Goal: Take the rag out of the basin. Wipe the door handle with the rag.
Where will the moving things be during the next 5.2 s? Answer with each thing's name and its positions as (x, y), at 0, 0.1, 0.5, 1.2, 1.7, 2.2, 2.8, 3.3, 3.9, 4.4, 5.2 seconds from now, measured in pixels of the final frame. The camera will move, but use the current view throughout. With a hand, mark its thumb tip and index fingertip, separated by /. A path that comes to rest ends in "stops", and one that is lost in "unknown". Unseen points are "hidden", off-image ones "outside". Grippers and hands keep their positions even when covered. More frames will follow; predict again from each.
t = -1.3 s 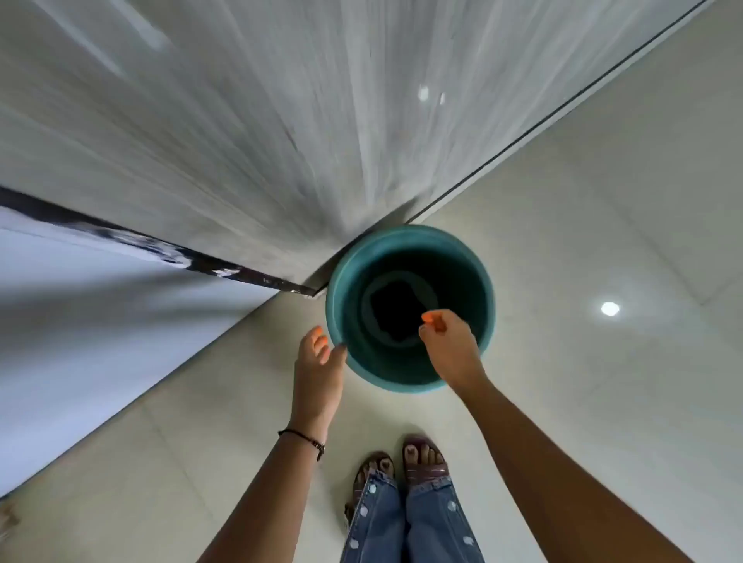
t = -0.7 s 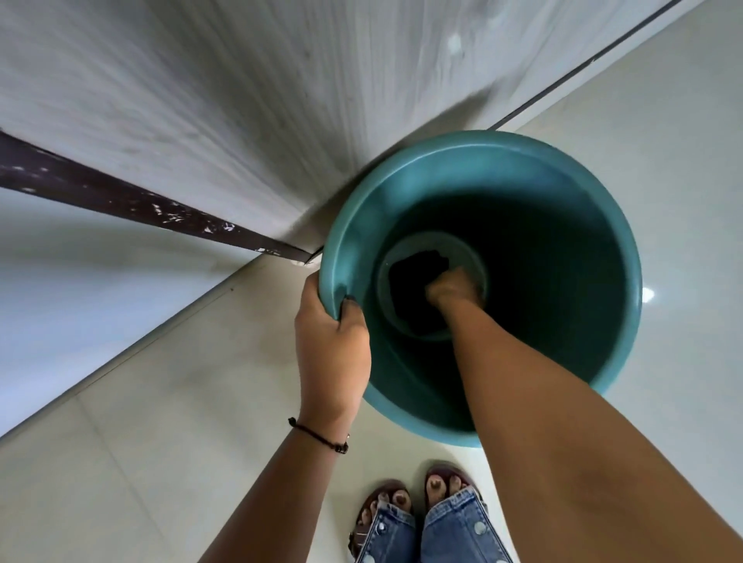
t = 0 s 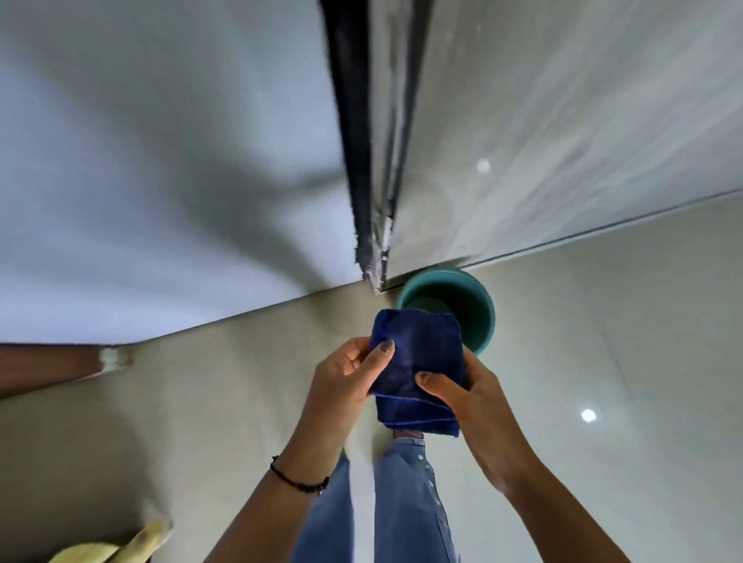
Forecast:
dark blue rag: (417, 370) (356, 404) outside hidden hidden hidden outside outside outside outside outside
left hand: (403, 346)/(399, 350) (317, 389)/(328, 385) unknown
right hand: (418, 380)/(417, 346) (362, 417)/(368, 370) outside unknown

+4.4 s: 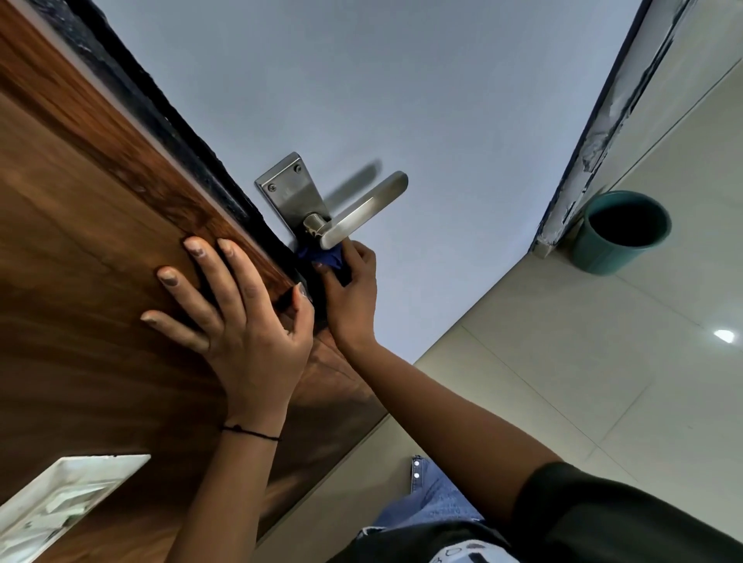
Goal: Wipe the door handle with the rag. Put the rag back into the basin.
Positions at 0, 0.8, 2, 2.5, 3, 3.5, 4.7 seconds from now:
dark blue rag: (322, 260) (354, 243) (357, 218) (381, 229) (337, 268) (484, 269) outside
left hand: (288, 282)/(207, 240) (293, 278)/(223, 239) (290, 278)/(221, 237) (289, 280)/(222, 237) (288, 279)/(220, 236) (436, 261)/(401, 206) outside
right hand: (321, 266)/(330, 238) (348, 258)/(361, 216) (377, 226)/(354, 199) (396, 226)/(384, 206) (342, 265)/(350, 237) (490, 260)/(483, 232) outside

